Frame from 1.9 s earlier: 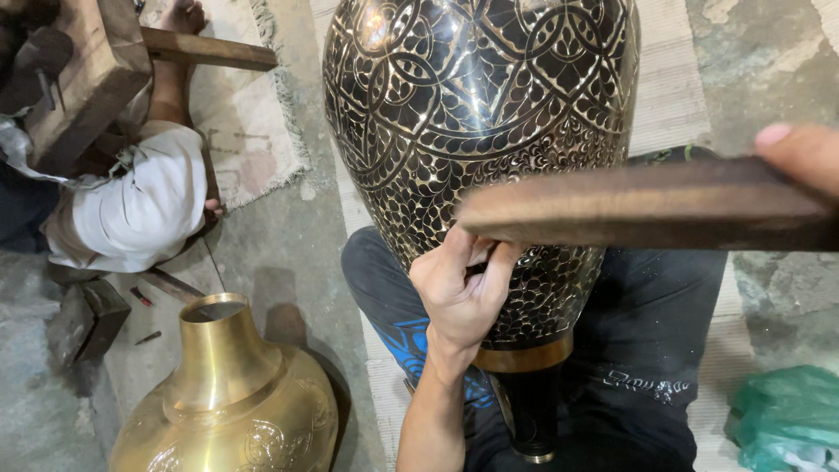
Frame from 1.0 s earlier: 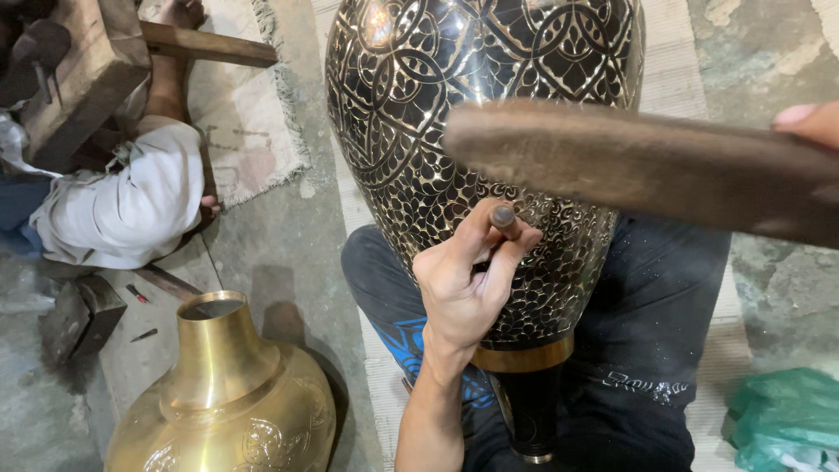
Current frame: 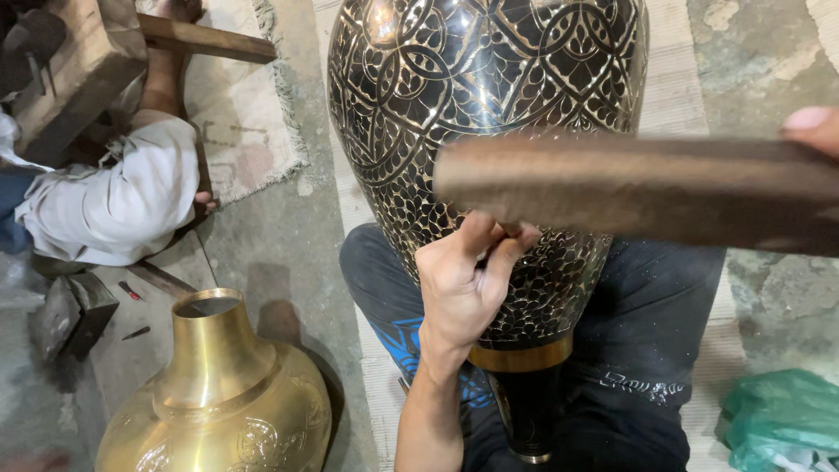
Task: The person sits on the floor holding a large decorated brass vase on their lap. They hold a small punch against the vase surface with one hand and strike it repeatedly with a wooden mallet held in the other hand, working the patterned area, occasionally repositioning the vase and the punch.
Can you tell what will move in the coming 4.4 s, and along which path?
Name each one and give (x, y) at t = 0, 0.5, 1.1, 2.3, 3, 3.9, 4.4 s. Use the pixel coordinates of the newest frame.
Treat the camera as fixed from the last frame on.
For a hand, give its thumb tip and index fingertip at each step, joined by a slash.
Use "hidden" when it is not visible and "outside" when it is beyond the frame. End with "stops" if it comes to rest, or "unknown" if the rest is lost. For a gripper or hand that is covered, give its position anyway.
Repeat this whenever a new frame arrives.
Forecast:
flat wooden mallet: (642, 187) (635, 156) (680, 161) (651, 199) (620, 175) (648, 178) (655, 166)
small orange-handled punch: (498, 223) (494, 223) (482, 214) hidden hidden hidden hidden
left hand: (517, 228)/(510, 231) (521, 224)/(503, 209) (518, 220)/(491, 197) (506, 224)/(487, 205) (510, 216)/(487, 221) (495, 222)/(494, 204) (504, 216)/(498, 194)
right hand: (734, 166)/(754, 106) (727, 154)/(749, 93) (730, 146)/(755, 85) (718, 134)/(748, 77) (718, 126)/(752, 72) (713, 110)/(752, 56) (713, 109)/(756, 58)

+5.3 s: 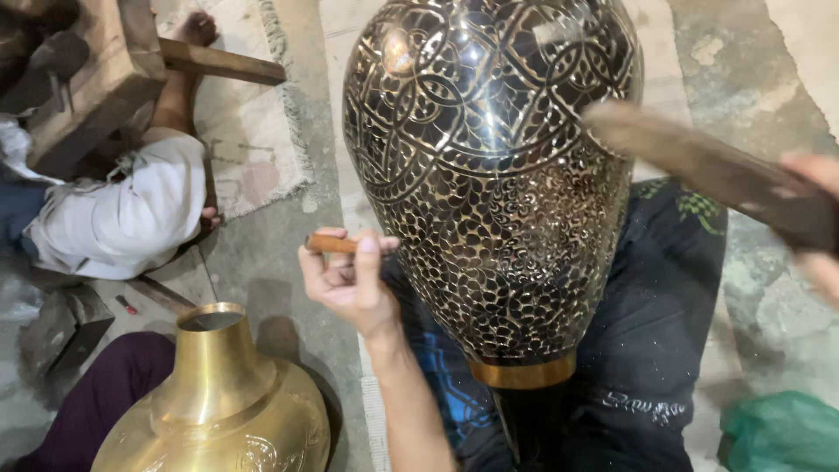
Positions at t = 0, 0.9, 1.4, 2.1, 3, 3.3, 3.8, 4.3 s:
black and gold patterned vase: (498, 177) (508, 173) (508, 181) (515, 185) (511, 167) (507, 166) (504, 165) (498, 162)
flat wooden mallet: (728, 177) (626, 371) stops
small orange-handled punch: (343, 245) hidden hidden hidden (363, 192) (363, 189) hidden hidden
left hand: (365, 234)/(340, 233) (357, 132)/(370, 126) (374, 120)/(392, 112) (355, 127)/(380, 117) (367, 177)/(367, 174) (364, 173)/(366, 171) (361, 170)/(366, 169) (349, 175)/(349, 168)
right hand: (734, 212)/(781, 173) (654, 200)/(662, 174) (653, 197)/(645, 174) (670, 190)/(631, 188) (675, 222)/(712, 194) (642, 230)/(659, 222) (641, 230)/(657, 222) (636, 229)/(651, 221)

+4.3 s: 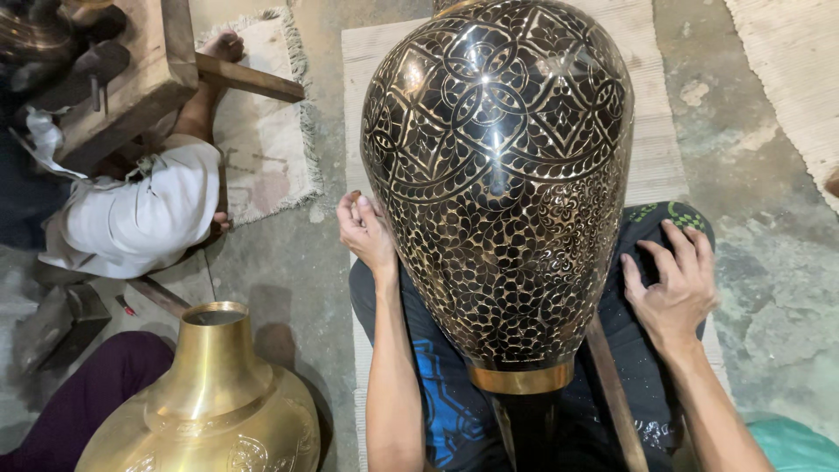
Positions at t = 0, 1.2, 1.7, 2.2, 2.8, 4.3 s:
flat wooden mallet: (613, 397) (647, 377) (720, 330) (687, 328) (681, 325) (678, 294)
small orange-handled punch: hidden (497, 225) (480, 213) (565, 256) (575, 271) (576, 261)
left hand: (357, 188)/(357, 182) (512, 253)/(516, 217) (499, 242)/(496, 198) (560, 287)/(591, 243) (553, 297)/(586, 264) (569, 291)/(608, 243)
right hand: (630, 256)/(644, 249) (621, 363)/(637, 328) (647, 353)/(665, 349) (631, 364)/(648, 355) (672, 363)/(709, 359) (685, 357)/(711, 318)

